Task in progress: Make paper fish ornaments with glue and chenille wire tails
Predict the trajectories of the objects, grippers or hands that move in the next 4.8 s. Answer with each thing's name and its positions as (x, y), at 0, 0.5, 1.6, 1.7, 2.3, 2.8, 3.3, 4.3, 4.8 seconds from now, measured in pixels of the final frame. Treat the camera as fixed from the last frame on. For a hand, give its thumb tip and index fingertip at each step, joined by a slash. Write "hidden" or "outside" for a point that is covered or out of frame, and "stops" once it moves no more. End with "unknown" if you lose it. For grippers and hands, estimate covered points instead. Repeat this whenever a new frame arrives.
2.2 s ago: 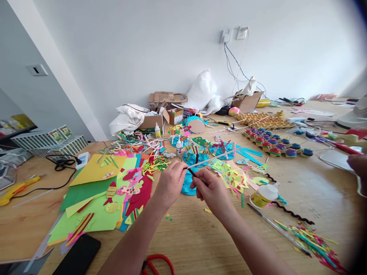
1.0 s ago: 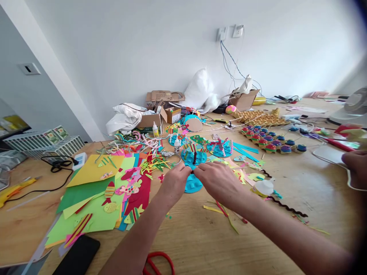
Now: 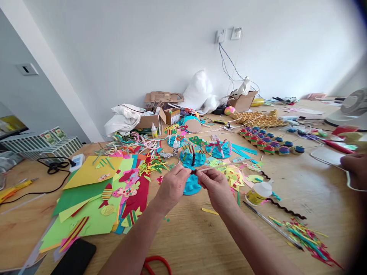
dark brown chenille wire: (193, 173) (191, 173) (194, 175) (194, 175) (203, 195) (195, 172) (195, 171) (205, 193) (215, 207)
thin wooden stick: (219, 179) (199, 171) hidden hidden (250, 208) hidden hidden (237, 202) (248, 232)
left hand: (188, 174)/(192, 175) (188, 175)/(193, 175) (191, 176)/(195, 181) (191, 176)/(195, 179) (197, 193)/(203, 199) (191, 175)/(195, 180) (189, 174)/(192, 176) (196, 192)/(198, 193) (205, 207)/(210, 207)
right hand: (196, 171)/(197, 178) (192, 174)/(192, 181) (197, 180)/(197, 187) (197, 180)/(197, 187) (207, 193)/(212, 200) (198, 172)/(198, 175) (197, 172)/(198, 178) (209, 194)/(214, 197) (222, 211)/(221, 209)

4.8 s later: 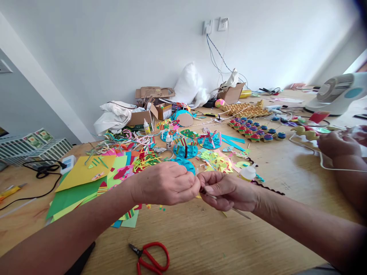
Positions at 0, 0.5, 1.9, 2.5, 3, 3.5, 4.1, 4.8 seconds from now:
dark brown chenille wire: (202, 189) hidden (177, 159) (176, 160) (178, 155) (174, 158) (173, 160) (184, 164)
thin wooden stick: (229, 206) (229, 226) (185, 166) (188, 171) (192, 175) (199, 186) (209, 223) (214, 232)
left hand: (193, 190)/(198, 191) (194, 214)/(198, 212) (184, 158)/(182, 164) (181, 157)/(180, 163) (189, 162)/(188, 167) (184, 162)/(182, 164) (185, 163)/(183, 163) (189, 167)/(188, 165)
right hand: (208, 192)/(208, 191) (210, 211)/(210, 214) (185, 167)/(185, 178) (187, 169)/(187, 180) (188, 172)/(190, 184) (188, 178)/(189, 187) (212, 214)/(209, 218) (222, 194)/(223, 200)

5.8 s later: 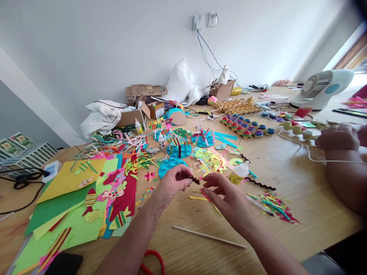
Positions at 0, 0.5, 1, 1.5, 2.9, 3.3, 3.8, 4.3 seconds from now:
dark brown chenille wire: (191, 178) (195, 180) (198, 180) (207, 185) (201, 184) (202, 185) (203, 185) hidden
yellow paper strip: (198, 198) (198, 198) (198, 198) (198, 198) (198, 188) (198, 188) (201, 189) (187, 185)
yellow-green paper strip: (217, 209) (217, 209) (217, 209) (217, 209) hidden hidden hidden (188, 188)
left hand: (195, 181)/(192, 177) (193, 178)/(193, 178) (193, 177)/(194, 179) (194, 194)/(199, 192) (182, 190)/(184, 192) (179, 193)/(181, 195) (179, 192)/(181, 195) (199, 194)/(194, 187)
right hand: (205, 188)/(204, 182) (200, 182)/(203, 185) (205, 182)/(209, 185) (217, 187)/(215, 191) (204, 187)/(204, 192) (207, 194)/(207, 194) (208, 192)/(206, 196) (196, 190)/(195, 195)

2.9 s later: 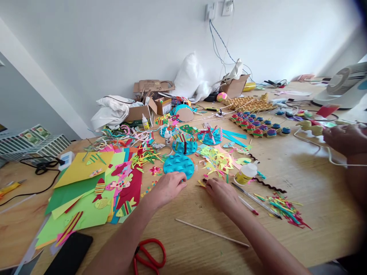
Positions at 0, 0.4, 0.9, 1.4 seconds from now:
yellow paper strip: (202, 184) (202, 185) (205, 186) (190, 180)
left hand: (186, 185)/(188, 187) (183, 188)/(185, 190) (183, 187)/(184, 190) (203, 191)/(198, 183)
right hand: (208, 185)/(208, 189) (211, 191)/(211, 192) (212, 190)/(210, 193) (200, 187)/(198, 191)

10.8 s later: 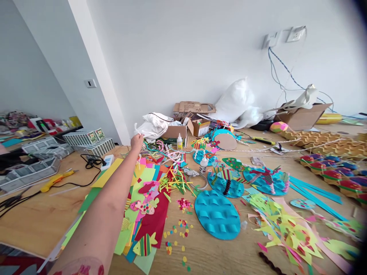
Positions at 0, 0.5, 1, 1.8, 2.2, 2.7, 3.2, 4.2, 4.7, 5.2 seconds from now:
white chenille wire: (138, 131) (132, 130) (188, 163) (235, 233) (245, 251) outside outside outside outside (247, 240)
left hand: (145, 136)/(143, 135) (130, 128)/(134, 128) (188, 162)/(190, 162) (226, 206)/(225, 211) (214, 195)/(211, 197) (231, 208)/(232, 215) (226, 209)/(216, 225) (246, 227)/(246, 233) (243, 230)/(243, 232) (244, 230)/(245, 237)

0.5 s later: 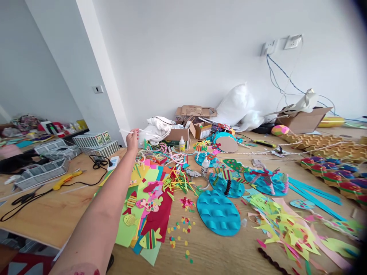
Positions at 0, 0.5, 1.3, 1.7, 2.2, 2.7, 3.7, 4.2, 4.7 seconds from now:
white chenille wire: (138, 133) (191, 163) (232, 222) (241, 238) outside outside outside outside (242, 228)
left hand: (136, 131)/(140, 131) (191, 161)/(192, 162) (224, 198)/(224, 203) (213, 189)/(211, 191) (228, 200)/(230, 207) (224, 200)/(215, 215) (240, 215)/(241, 221) (238, 219)/(238, 220) (240, 219)/(241, 225)

